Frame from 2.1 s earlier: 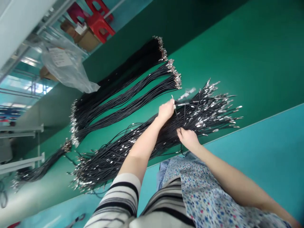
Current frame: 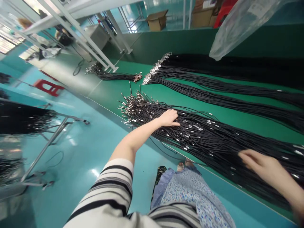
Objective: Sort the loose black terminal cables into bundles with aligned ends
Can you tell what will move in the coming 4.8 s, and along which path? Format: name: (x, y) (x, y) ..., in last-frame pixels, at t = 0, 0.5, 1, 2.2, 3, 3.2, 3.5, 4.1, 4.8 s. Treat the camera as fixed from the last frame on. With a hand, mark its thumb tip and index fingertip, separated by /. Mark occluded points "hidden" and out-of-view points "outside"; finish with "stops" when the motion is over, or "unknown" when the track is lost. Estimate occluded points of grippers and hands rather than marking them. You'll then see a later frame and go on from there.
small bunch of black terminal cables: hidden hidden hidden hidden hidden hidden hidden (267, 142) outside
single black terminal cable: hidden hidden hidden (173, 153) (194, 162) (206, 159) (213, 159) hidden hidden
left hand: (180, 126)/(175, 119) (163, 122)/(169, 119) (147, 117)/(147, 117) (179, 155)/(181, 159) (158, 127)/(163, 131) (164, 128)/(165, 139) (174, 138)/(164, 147) (279, 150)/(274, 143) outside
right hand: (240, 157)/(241, 158) (166, 112)/(163, 106) (169, 96)/(168, 97) (181, 176)/(180, 171) outside (301, 204)/(297, 208) (296, 200)/(292, 206) (285, 201)/(273, 190) outside

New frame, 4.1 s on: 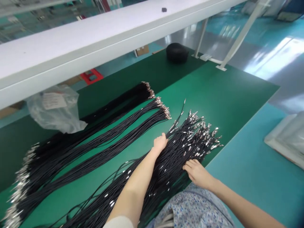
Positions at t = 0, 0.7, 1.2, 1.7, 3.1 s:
small bunch of black terminal cables: (162, 139) (170, 150) (170, 170) (154, 179) (157, 211)
left hand: (168, 139)/(165, 136) (175, 153)/(172, 157) (178, 169)/(175, 172) (154, 175)/(162, 172) (166, 206)/(171, 190)
right hand: (189, 170)/(183, 170) (185, 127)/(181, 125) (204, 152)/(204, 148) (199, 141)/(201, 139) (163, 209)/(159, 194)

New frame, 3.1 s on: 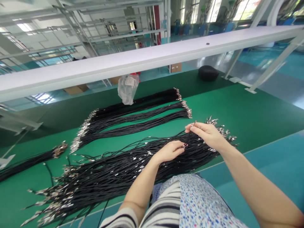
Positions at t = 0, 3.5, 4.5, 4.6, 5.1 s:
small bunch of black terminal cables: (181, 144) hidden (189, 126) (187, 122) (183, 120)
right hand: (191, 127)/(186, 130) (206, 127)/(202, 127) (206, 133)/(204, 134) (205, 134)/(202, 135) (204, 134)/(201, 137)

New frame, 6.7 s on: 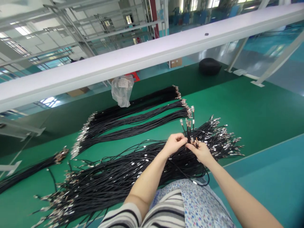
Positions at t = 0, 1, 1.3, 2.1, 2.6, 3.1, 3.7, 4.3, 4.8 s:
small bunch of black terminal cables: (188, 141) (185, 142) (184, 144) (181, 137) (182, 139) (188, 145) (184, 139) (188, 141) (183, 138)
left hand: (187, 138)/(185, 142) (187, 135)/(189, 135) (188, 137)/(189, 139) (182, 130)/(184, 128) (184, 129)/(185, 134) (195, 139)/(192, 143) (190, 131)/(189, 134) (197, 138)/(195, 135) (189, 130)/(189, 131)
right hand: (187, 144)/(187, 147) (185, 147)/(188, 152) (188, 146)/(190, 152) (190, 147)/(189, 154) (190, 150)/(190, 158) (191, 128)/(185, 125) (192, 137)/(191, 135) (188, 140)/(191, 133) (192, 136)/(192, 137)

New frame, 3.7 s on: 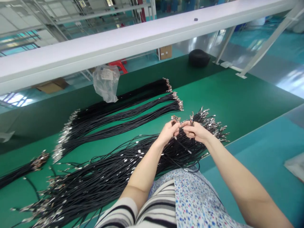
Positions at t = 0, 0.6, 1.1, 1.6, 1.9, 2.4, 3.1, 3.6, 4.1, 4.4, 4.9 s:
small bunch of black terminal cables: (176, 132) (179, 133) (175, 130) (168, 130) (173, 132) (186, 146) (176, 124) (180, 128) (176, 130) (174, 127) (171, 126)
left hand: (181, 123)/(180, 126) (188, 129)/(186, 127) (181, 122)/(180, 123) (174, 121)/(174, 124) (178, 124)/(179, 126) (185, 142)/(187, 143) (183, 113)/(181, 117) (189, 121)/(186, 123) (184, 124)/(183, 126) (180, 121)/(181, 124) (176, 118)/(177, 122)
right hand: (183, 128)/(182, 127) (180, 132)/(182, 125) (184, 128)/(183, 129) (183, 134)/(182, 138) (180, 133)/(180, 135) (212, 128)/(209, 132) (197, 130)/(203, 134) (186, 134)/(188, 135) (181, 123)/(174, 118) (194, 125)/(189, 119) (204, 128)/(202, 131)

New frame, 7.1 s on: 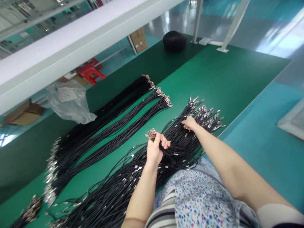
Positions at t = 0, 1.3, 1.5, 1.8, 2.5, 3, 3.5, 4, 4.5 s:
small bunch of black terminal cables: (159, 145) (170, 142) (171, 146) (168, 154) (159, 153) (148, 159) (148, 161) (142, 160) (146, 158)
left hand: (159, 132)/(161, 140) (175, 131)/(175, 135) (178, 137)/(178, 142) (176, 144)/(176, 149) (166, 145)/(167, 146) (155, 148)/(155, 152) (155, 152)/(156, 152) (149, 148)/(150, 147) (150, 148)/(150, 150)
right hand: (182, 122)/(184, 125) (192, 130)/(195, 133) (188, 136)/(191, 141) (184, 135)/(186, 139) (177, 140)/(180, 143) (163, 151)/(167, 152) (158, 159)/(163, 158) (162, 155)/(162, 158) (189, 137)/(188, 139)

